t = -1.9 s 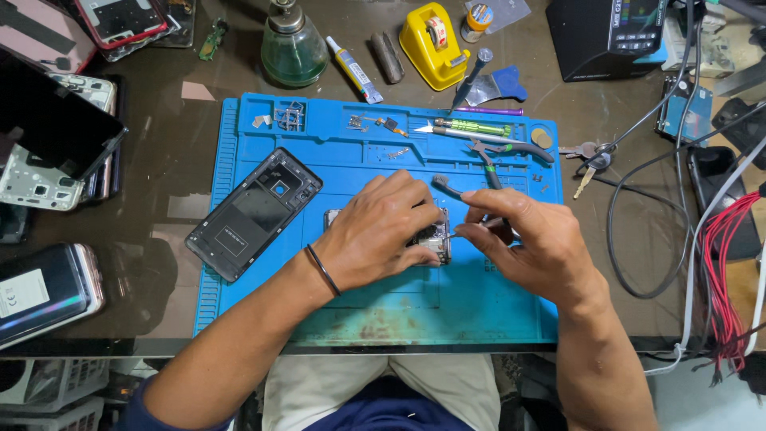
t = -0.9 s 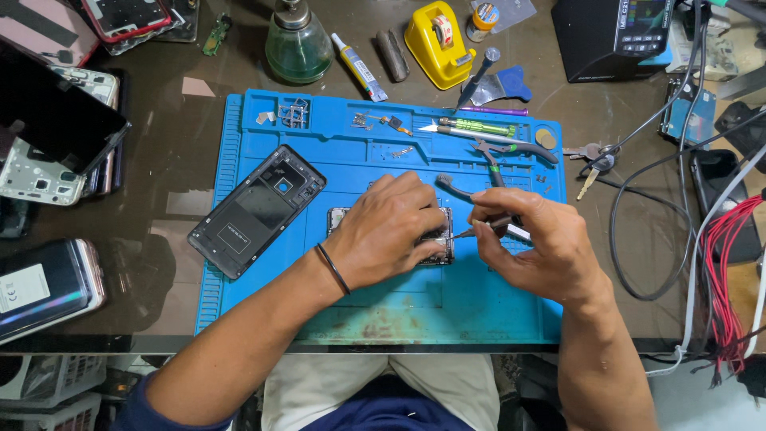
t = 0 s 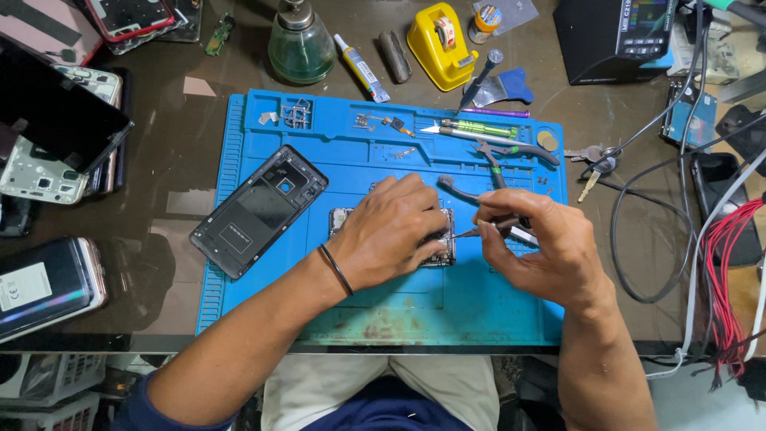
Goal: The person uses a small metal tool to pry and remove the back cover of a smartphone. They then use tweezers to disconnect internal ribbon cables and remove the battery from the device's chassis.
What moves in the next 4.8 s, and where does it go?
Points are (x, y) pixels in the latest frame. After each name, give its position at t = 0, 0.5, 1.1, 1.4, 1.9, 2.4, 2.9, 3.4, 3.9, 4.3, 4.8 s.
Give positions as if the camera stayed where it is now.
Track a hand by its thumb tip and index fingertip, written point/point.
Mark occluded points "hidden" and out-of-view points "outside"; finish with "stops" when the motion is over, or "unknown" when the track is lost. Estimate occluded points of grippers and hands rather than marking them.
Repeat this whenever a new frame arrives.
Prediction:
silver precision screwdriver: (493, 226) (490, 230) (490, 242) (491, 248) (498, 254) (508, 283) (483, 277) (499, 272) (498, 271) (504, 278) (513, 276)
left hand: (441, 246)/(433, 233) (439, 252)/(434, 235) (436, 277)/(439, 242) (436, 276)/(439, 242) (429, 278)/(450, 220) (425, 280)/(448, 203) (425, 282)/(450, 203) (424, 282)/(452, 201) (443, 273)/(469, 202) (458, 233)/(468, 205) (459, 215)/(465, 208)
right hand: (479, 223)/(484, 197) (475, 228)/(478, 203) (478, 241)/(471, 219) (476, 247)/(470, 231) (482, 252)/(489, 234) (494, 272)/(518, 267) (472, 274)/(472, 271) (481, 270)/(484, 247) (480, 266)/(484, 246) (490, 269)/(489, 253) (504, 259)/(509, 248)

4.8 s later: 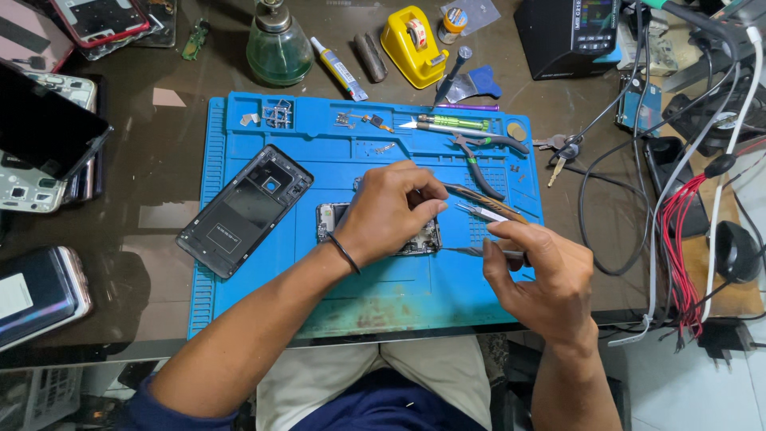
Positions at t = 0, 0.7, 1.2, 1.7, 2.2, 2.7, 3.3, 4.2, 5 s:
silver precision screwdriver: (493, 253) (498, 215) (489, 201) (430, 144) (430, 150) (433, 153) (506, 146) (480, 249) hidden
small black phone component: hidden (377, 149) (380, 147) (384, 152) (390, 177) stops
left hand: (440, 203)/(445, 196) (354, 130)/(355, 121) (359, 133)/(361, 123) (365, 147)/(370, 135) (373, 155)/(384, 137) (371, 162)/(383, 135) (373, 173)/(387, 162) (396, 265)/(397, 204) (392, 261)/(396, 199)
right hand: (484, 238)/(488, 227) (506, 198)/(511, 190) (484, 187)/(490, 180) (443, 136)/(450, 127) (438, 144)/(446, 131) (440, 146)/(448, 132) (511, 132)/(523, 119) (486, 259)/(489, 258) (424, 244)/(421, 256)

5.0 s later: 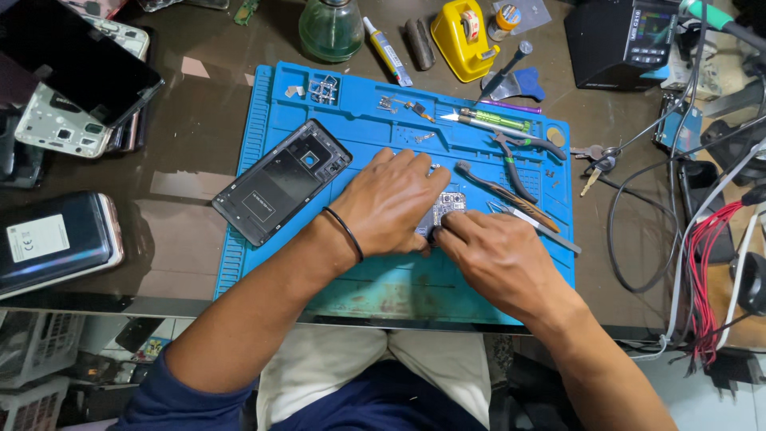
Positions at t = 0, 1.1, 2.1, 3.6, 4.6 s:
left hand: (421, 248)/(434, 185) (418, 255)/(428, 184) (420, 257)/(427, 191) (420, 253)/(419, 188) (418, 247)/(411, 189)
right hand: (459, 234)/(454, 245) (443, 236)/(451, 228) (441, 234)/(439, 231) (458, 229)/(460, 214) (443, 227)/(458, 212)

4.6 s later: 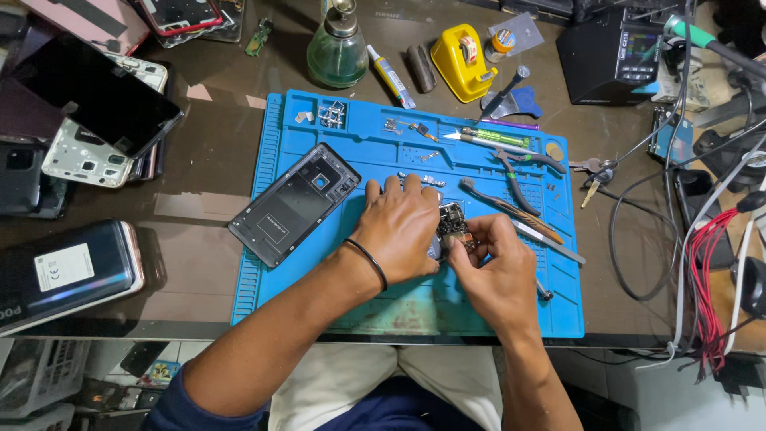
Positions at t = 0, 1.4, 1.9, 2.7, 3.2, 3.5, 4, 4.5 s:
open smartphone chassis with battery: (431, 236) (424, 272) stops
metal tweezers: (543, 239) (543, 239) (543, 239) (543, 239) (543, 239) (532, 231) (533, 236) (490, 260)
left hand: (431, 264)/(422, 209) (451, 227)/(461, 217) (450, 224)/(461, 214) (452, 223)/(461, 215) (450, 224)/(457, 215) (452, 226)/(456, 218) stops
right hand: (455, 244)/(468, 230) (453, 274)/(452, 251) (452, 272)/(452, 248) (524, 232)/(527, 212) (539, 226)/(538, 214) (529, 235)/(532, 223) (536, 241)/(536, 230) (500, 265)/(483, 254)

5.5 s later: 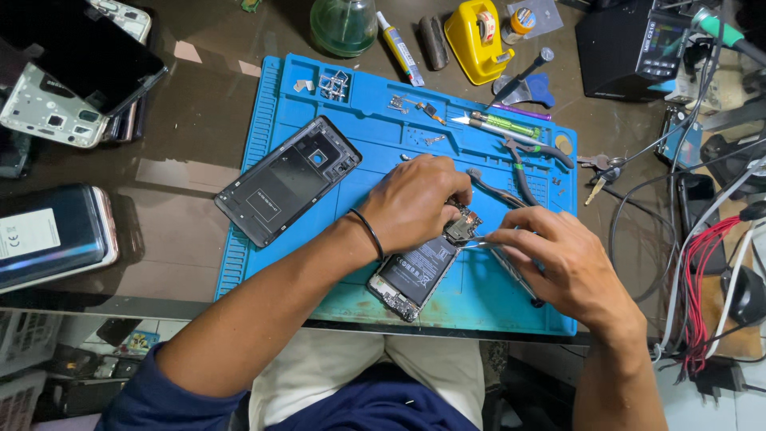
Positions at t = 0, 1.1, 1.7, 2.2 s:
metal tweezers: (500, 244) (532, 270) (525, 266) (527, 263)
left hand: (457, 218)/(465, 204) (469, 226)/(476, 214) (466, 219)/(475, 210) (469, 226)/(480, 216)
right hand: (506, 249)/(488, 240) (510, 275)/(511, 255) (504, 264)/(500, 254) (504, 263)/(498, 257)

